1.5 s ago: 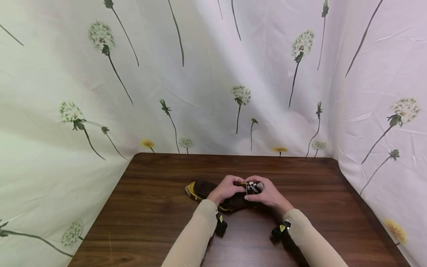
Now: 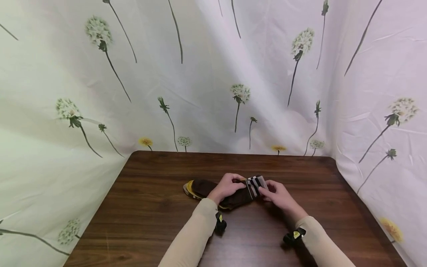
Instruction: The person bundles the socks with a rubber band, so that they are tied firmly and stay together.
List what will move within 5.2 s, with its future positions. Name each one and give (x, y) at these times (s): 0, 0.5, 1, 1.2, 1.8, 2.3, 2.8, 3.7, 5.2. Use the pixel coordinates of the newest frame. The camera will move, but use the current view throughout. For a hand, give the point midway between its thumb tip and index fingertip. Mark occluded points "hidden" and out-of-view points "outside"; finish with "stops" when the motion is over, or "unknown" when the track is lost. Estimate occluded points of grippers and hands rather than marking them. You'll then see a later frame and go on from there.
stack of brown and yellow socks: (231, 198) (231, 198) (224, 192) (224, 192) (231, 199) (229, 199) (225, 198) stops
thin white rubber band: (250, 189) (250, 189) (250, 192) (251, 193) (252, 196) (246, 193) (236, 190) hidden (237, 195)
left hand: (238, 183) (238, 178) (251, 186) (251, 185) (239, 178) (227, 176) (216, 180) (215, 187) (213, 188)
right hand: (250, 188) (252, 185) (255, 184) (255, 184) (249, 182) (238, 182) (227, 184) (225, 182) (235, 197)

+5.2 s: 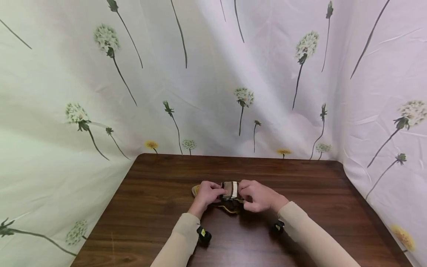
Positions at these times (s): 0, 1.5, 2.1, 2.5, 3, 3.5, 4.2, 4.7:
thin white rubber band: (241, 198) (251, 184) (247, 183) (243, 185) (237, 189) stops
right hand: (238, 201) (240, 178) (233, 180) (229, 183) (223, 187) stops

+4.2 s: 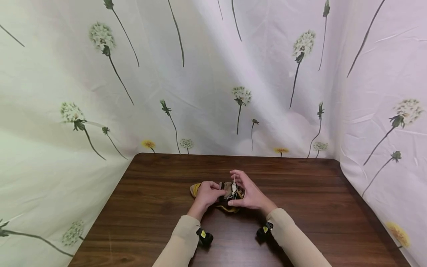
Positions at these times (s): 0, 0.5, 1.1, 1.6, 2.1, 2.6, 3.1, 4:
thin white rubber band: (234, 188) (234, 190) (236, 190) (239, 189) (241, 188) (244, 187) (244, 188) (248, 188)
left hand: (215, 191) (220, 189) (226, 185) (228, 181) (234, 182) (236, 183) (232, 185) (208, 185)
right hand: (221, 186) (221, 188) (223, 188) (226, 187) (229, 188) (231, 187) (233, 188) (237, 188)

